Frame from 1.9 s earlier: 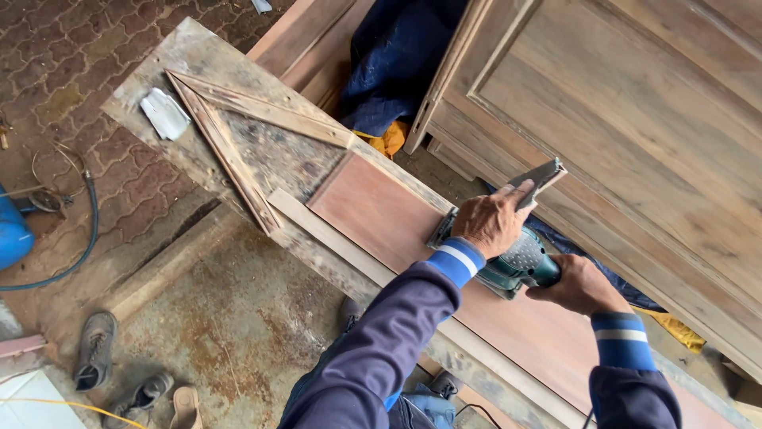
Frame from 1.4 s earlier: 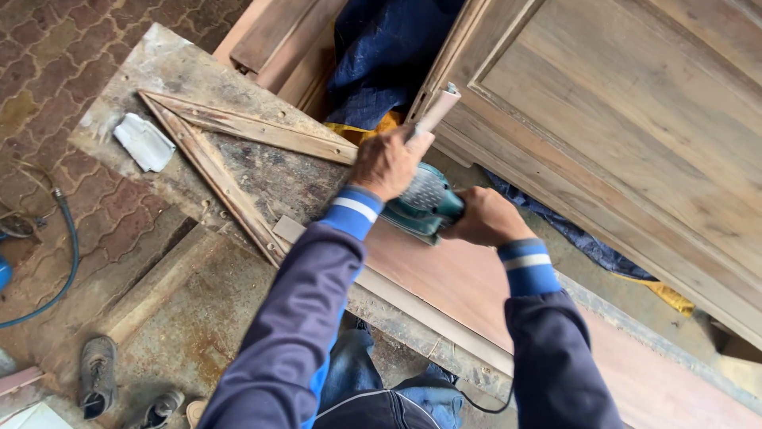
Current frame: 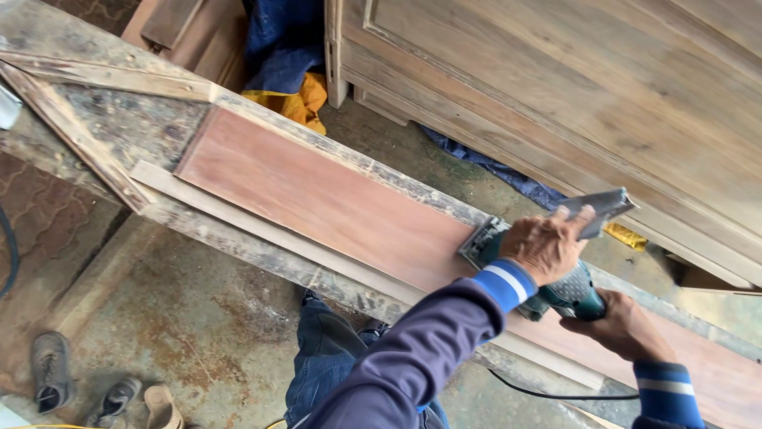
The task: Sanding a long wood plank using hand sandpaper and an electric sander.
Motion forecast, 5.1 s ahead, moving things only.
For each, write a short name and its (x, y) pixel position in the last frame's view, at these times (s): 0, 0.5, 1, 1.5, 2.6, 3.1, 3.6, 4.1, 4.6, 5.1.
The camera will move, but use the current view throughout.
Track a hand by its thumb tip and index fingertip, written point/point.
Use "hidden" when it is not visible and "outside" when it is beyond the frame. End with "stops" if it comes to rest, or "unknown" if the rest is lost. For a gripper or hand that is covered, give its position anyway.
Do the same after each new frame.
teal electric sander: (557, 286) (614, 322) (480, 254) (272, 155) (290, 187) (450, 268) (390, 247) (191, 182) (160, 177) (270, 248)
folded sandpaper sheet: (596, 211) (660, 254) (499, 173) (260, 54) (282, 93) (454, 188) (388, 161) (162, 84) (128, 80) (246, 156)
left hand: (585, 240)/(588, 207) (650, 285)/(654, 248) (493, 200)/(494, 176) (254, 76)/(264, 82) (280, 118)/(284, 99) (442, 225)/(447, 186) (383, 198)/(380, 161) (157, 112)/(172, 97) (122, 105)/(144, 102) (254, 191)/(232, 152)
right hand: (561, 322)/(574, 311) (623, 360)/(640, 348) (496, 287)/(513, 271) (297, 191)/(313, 172) (314, 224)/(329, 209) (476, 306)/(493, 290) (409, 283)/(426, 265) (219, 216)/(233, 194) (185, 213)/(200, 189) (299, 280)/(316, 260)

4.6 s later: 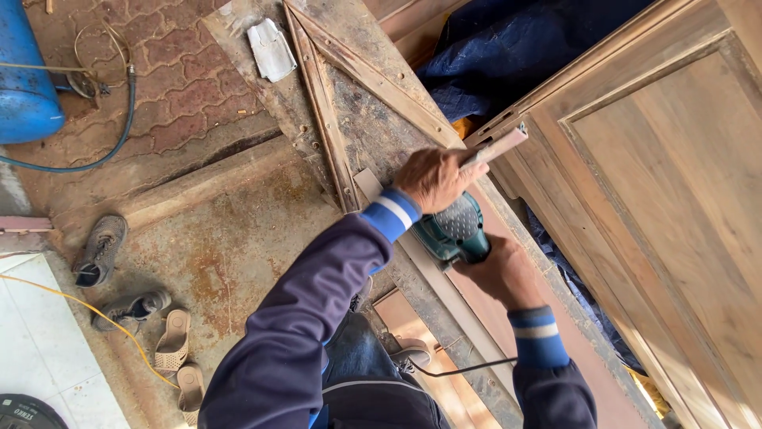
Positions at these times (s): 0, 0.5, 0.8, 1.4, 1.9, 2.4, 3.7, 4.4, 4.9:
teal electric sander: (452, 223) (508, 332) (481, 277) (468, 244) (583, 385) outside (445, 218) (586, 424) outside
folded sandpaper sheet: (497, 147) (563, 267) (530, 206) (520, 169) (655, 331) (713, 422) (494, 141) (660, 374) outside
left hand: (484, 166)/(480, 160) (540, 290)/(555, 257) (514, 230)/(520, 204) (505, 190)/(519, 163) (619, 351)/(645, 321) outside/(705, 412) (480, 159)/(471, 156) (624, 395)/(646, 363) outside
right hand: (454, 263)/(467, 245) (507, 367)/(522, 354) (481, 316)/(495, 299) (469, 283)/(482, 265) (574, 415)/(586, 402) outside (446, 260)/(462, 246) outside outside

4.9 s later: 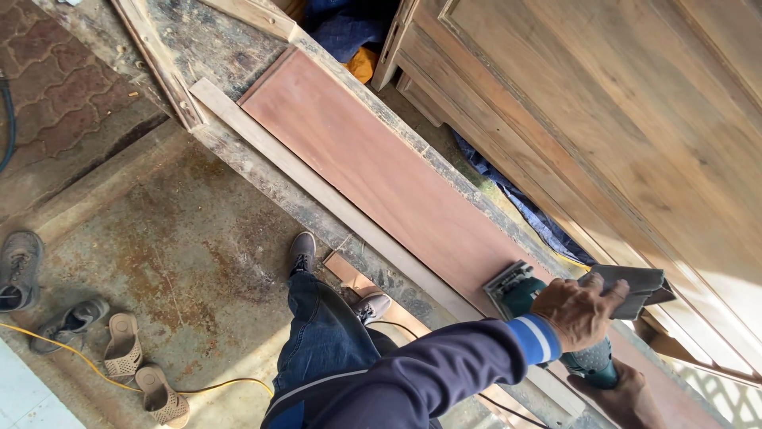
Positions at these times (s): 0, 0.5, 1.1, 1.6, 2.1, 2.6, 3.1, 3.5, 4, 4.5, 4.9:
teal electric sander: (575, 350) (483, 265) (260, 88) (261, 82) (411, 177) (289, 61) (270, 51) (326, 90) (293, 52) (460, 196) (562, 300)
folded sandpaper sheet: (630, 290) (519, 184) outside outside (441, 81) outside outside outside outside (502, 108) (620, 231)
left hand: (607, 312)/(622, 282) (506, 221)/(510, 184) (266, 14)/(262, 40) outside (431, 106)/(435, 79) outside outside outside outside (492, 134)/(495, 104) (597, 255)/(609, 227)
right hand: (572, 379)/(583, 364) (490, 298)/(507, 285) (265, 126)/(287, 112) (268, 124)/(289, 108) (418, 215)/(440, 211) (304, 106)/(322, 99) (286, 100)/(302, 93) (346, 141)/(367, 138) (313, 104)/(329, 101) (462, 237)/(481, 234) (561, 340)/(578, 337)

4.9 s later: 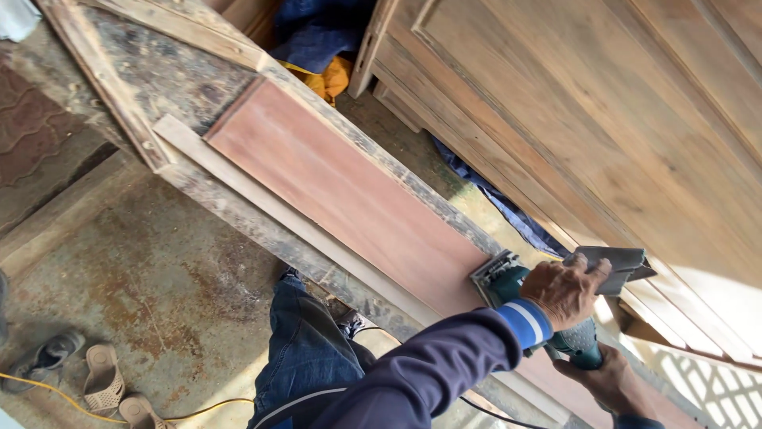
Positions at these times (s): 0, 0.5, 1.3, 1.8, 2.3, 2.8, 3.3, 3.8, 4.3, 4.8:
teal electric sander: (560, 330) (573, 327) (329, 150) (258, 107) (446, 275) (533, 356) (420, 267) (272, 118) (264, 161) (423, 311)
folded sandpaper sheet: (613, 268) (619, 262) (332, 40) outside (487, 197) (584, 299) (453, 186) (280, 18) (262, 66) (451, 239)
left hand: (593, 293)/(602, 264) (600, 285)/(610, 254) (322, 68)/(327, 56) (239, 5)/outside (465, 225)/(477, 187) (562, 323)/(578, 291) (441, 215)/(447, 184) (269, 35)/(278, 47) (257, 88)/(261, 99) (443, 259)/(447, 234)
right hand: (560, 367)/(575, 361) (571, 362)/(582, 349) (350, 189)/(368, 173) (288, 156)/(309, 140) (452, 312)/(470, 302) (532, 387)/(548, 378) (430, 306)/(447, 292) (288, 165)/(308, 147) (289, 201)/(310, 187) (430, 347)/(444, 322)

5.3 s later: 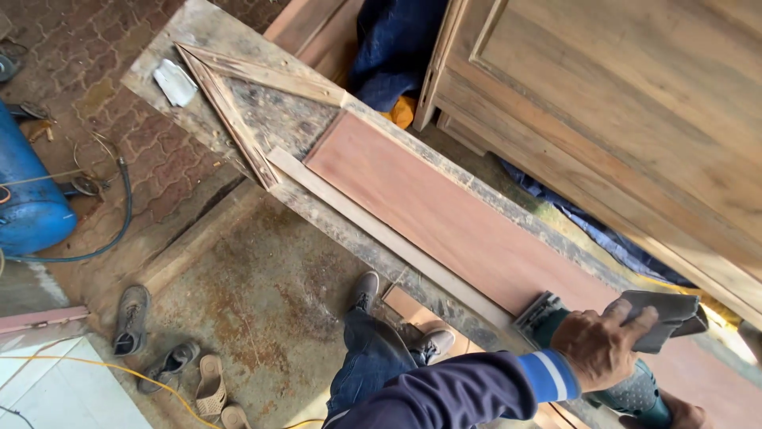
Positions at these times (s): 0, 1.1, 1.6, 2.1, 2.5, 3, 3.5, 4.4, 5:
teal electric sander: (610, 379) (320, 142) (426, 192) (667, 337) outside (736, 358) outside outside outside
folded sandpaper sheet: (657, 317) (323, 70) (441, 115) (739, 279) outside outside outside outside outside
left hand: (631, 350)/(651, 309) (314, 89)/(309, 103) (439, 135)/(423, 140) (731, 297)/(716, 272) outside outside outside outside outside
right hand: (624, 416)/(638, 387) (351, 180)/(358, 171) (455, 239)/(457, 224) (663, 377)/(673, 365) outside (734, 399)/(738, 392) outside outside outside

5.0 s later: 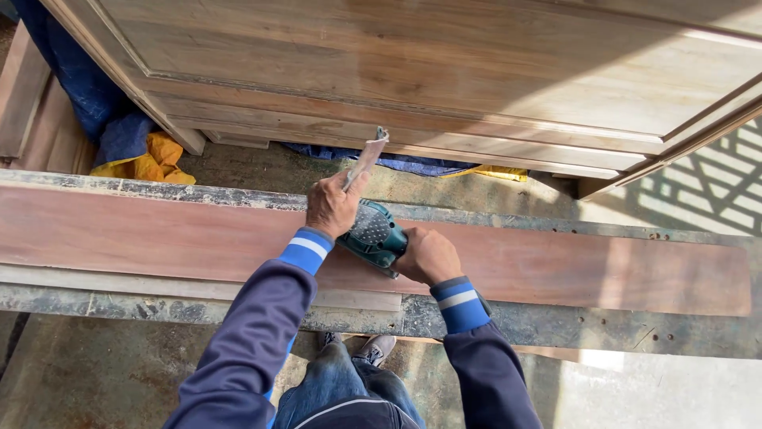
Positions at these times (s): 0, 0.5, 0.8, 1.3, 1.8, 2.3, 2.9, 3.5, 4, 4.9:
teal electric sander: (369, 231) (515, 276) (477, 265) (297, 250) (342, 267) (456, 296) (305, 280) (449, 306) (518, 272) (239, 229)
folded sandpaper sheet: (367, 158) (546, 202) (495, 186) (286, 176) (342, 193) (476, 225) (291, 217) (462, 237) (528, 198) (193, 164)
left hand: (362, 173)/(361, 169) (536, 228)/(540, 204) (489, 214)/(493, 190) (279, 196)/(290, 182) (339, 214)/(340, 195) (455, 256)/(470, 223) (287, 233)/(293, 211) (449, 265)/(455, 233) (520, 233)/(523, 196) (198, 178)/(204, 186)
right hand: (389, 261)/(403, 247) (530, 315)/(541, 305) (495, 303)/(506, 288) (323, 283)/(338, 263) (363, 300)/(373, 279) (472, 335)/(487, 328) (328, 312)/(341, 292) (466, 340)/(480, 324) (539, 308)/(550, 295) (288, 245)/(292, 231)

